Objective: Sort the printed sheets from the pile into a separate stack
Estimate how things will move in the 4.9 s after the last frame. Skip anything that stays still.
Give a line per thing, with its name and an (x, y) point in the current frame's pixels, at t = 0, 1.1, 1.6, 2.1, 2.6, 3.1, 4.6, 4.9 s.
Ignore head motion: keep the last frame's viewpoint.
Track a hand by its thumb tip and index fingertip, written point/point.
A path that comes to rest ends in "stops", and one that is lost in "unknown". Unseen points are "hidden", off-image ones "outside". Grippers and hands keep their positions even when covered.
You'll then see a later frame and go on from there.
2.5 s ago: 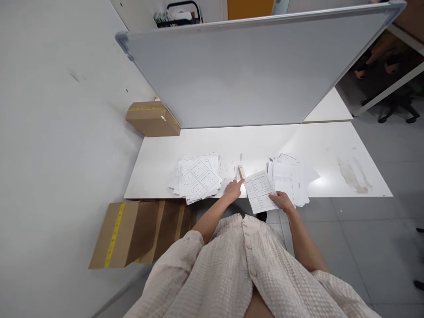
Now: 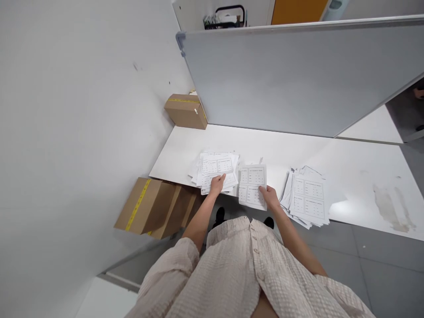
printed paper form: (252, 185) (249, 187) (251, 186) (259, 186) (258, 189) (269, 193) (293, 198) (304, 194)
left hand: (225, 175)/(219, 183) (245, 187)/(238, 172) (245, 183)/(247, 177) (245, 180)/(248, 178) (248, 184)/(252, 183) (250, 182)/(252, 182) (253, 191)/(258, 183) (234, 185)/(231, 175)
right hand: (260, 187)/(258, 186) (265, 192)/(260, 189) (263, 189)/(260, 188) (267, 189)/(264, 186) (267, 190)/(264, 188) (280, 195)/(279, 194) (302, 202)/(302, 202) (320, 197)/(328, 199)

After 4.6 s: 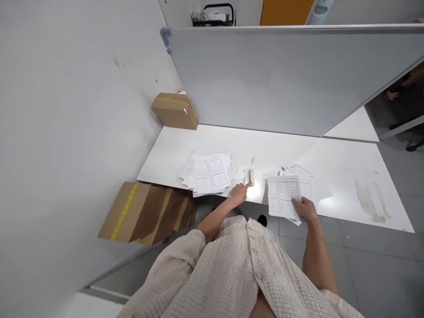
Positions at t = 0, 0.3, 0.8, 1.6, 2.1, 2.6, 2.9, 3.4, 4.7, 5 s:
printed paper form: (284, 197) (296, 192) stops
printed paper form: (211, 172) (209, 173) (207, 173) (242, 181) (243, 187) (238, 187) (236, 185) (239, 184) (248, 188) (253, 186)
printed paper form: hidden hidden hidden (205, 173) (207, 174) (214, 172) hidden hidden hidden hidden
left hand: (246, 191)/(250, 183) (227, 186)/(223, 177) (225, 186)/(224, 183) (219, 190)/(216, 182) (213, 190)/(216, 189) (217, 189)/(220, 187) (237, 204)/(242, 203) (233, 185)/(228, 171) (239, 183)/(241, 182) (238, 183)/(241, 183)
right hand: (292, 200)/(292, 200) (309, 195)/(316, 196) (245, 188)/(246, 185) (251, 183)/(250, 183) (251, 185)/(249, 184) (247, 184)/(244, 183) (245, 181)/(239, 183) (255, 192)/(251, 188) (260, 188)/(258, 186) (259, 188)/(257, 186)

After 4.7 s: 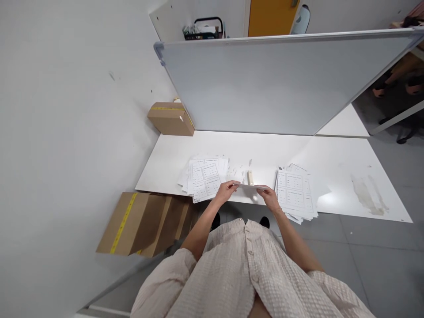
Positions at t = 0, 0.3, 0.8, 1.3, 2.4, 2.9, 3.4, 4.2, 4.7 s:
printed paper form: (247, 190) (252, 187) (277, 195) (267, 200) (299, 193) (294, 192) stops
printed paper form: (206, 178) (206, 178) (206, 178) (206, 178) (206, 178) (207, 179) (207, 178) (243, 187) (237, 186)
left hand: (238, 186)/(240, 184) (237, 185)/(240, 185) (242, 187)/(243, 181) (246, 191)/(251, 183) (232, 191)/(230, 182) (217, 198)/(217, 190) (217, 193)/(220, 194) (212, 190)/(213, 187) (208, 186)/(208, 189)
right hand: (259, 189)/(257, 187) (258, 189)/(256, 187) (283, 195)/(282, 194) (272, 202)/(273, 202) (308, 194)/(309, 194) (248, 191)/(248, 188) (234, 182)/(230, 189) (247, 188)/(247, 187) (242, 187)/(241, 185)

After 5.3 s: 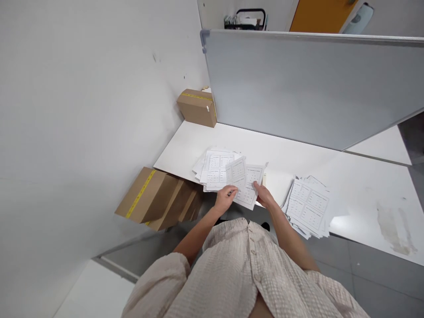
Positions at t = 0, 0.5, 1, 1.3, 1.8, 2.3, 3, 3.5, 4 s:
printed paper form: (249, 186) (253, 182) (257, 190) (256, 188) (262, 188) (260, 192) (263, 189) (271, 197) (283, 212)
left hand: (236, 191)/(238, 189) (245, 189)/(241, 175) (249, 188)/(252, 185) (251, 186)/(254, 187) (251, 183)/(252, 184) (252, 186)/(255, 185) (252, 183)/(254, 183) (257, 186)/(256, 188) (258, 192)/(263, 186)
right hand: (255, 181)/(250, 185) (264, 190)/(262, 189) (269, 195)/(268, 195) (265, 193)/(264, 191) (271, 190)/(267, 188) (270, 192)/(267, 192) (270, 190)/(267, 190) (285, 201)/(282, 200) (291, 217)/(290, 217)

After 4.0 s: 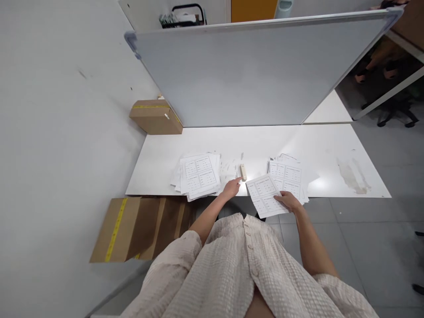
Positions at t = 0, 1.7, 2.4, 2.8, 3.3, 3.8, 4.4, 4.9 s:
printed paper form: (266, 195) (285, 181) stops
printed paper form: (200, 174) (200, 174) (200, 172) (226, 179) (238, 177) (232, 180) (235, 176) (236, 181)
printed paper form: hidden hidden hidden (196, 177) (197, 175) (211, 177) hidden hidden
left hand: (239, 185)/(243, 178) (214, 188)/(211, 180) (205, 188)/(208, 188) (220, 197)/(222, 194) (210, 194)/(209, 187) (216, 193)/(219, 188) (224, 186)/(220, 175) (226, 181)/(228, 176)
right hand: (274, 197)/(273, 197) (301, 181)/(307, 181) (232, 187)/(232, 185) (228, 182)/(228, 182) (243, 181)/(242, 179) (235, 181)/(233, 181) (245, 182)/(243, 180) (247, 184)/(247, 184)

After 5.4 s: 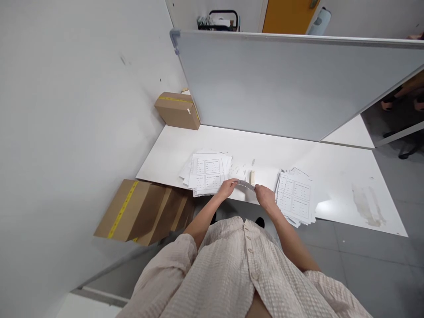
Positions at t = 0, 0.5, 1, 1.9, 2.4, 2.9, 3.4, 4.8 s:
printed paper form: (245, 185) (248, 185) (255, 185) (255, 184) (280, 208) (266, 203) (265, 202) (295, 197)
printed paper form: (209, 172) (209, 172) (209, 172) (209, 172) (209, 172) (209, 172) (209, 172) (224, 173)
left hand: (236, 182)/(240, 181) (241, 183)/(243, 179) (240, 178)/(240, 183) (241, 177)/(240, 181) (242, 184)/(244, 183) (247, 188)/(252, 183) (245, 194)/(252, 185) (228, 194)/(232, 191)
right hand: (256, 190)/(256, 190) (256, 183)/(254, 182) (264, 186)/(261, 182) (264, 191)/(262, 190) (286, 212)/(286, 213) (271, 206)/(271, 207) (270, 205)/(270, 206) (240, 183)/(234, 186)

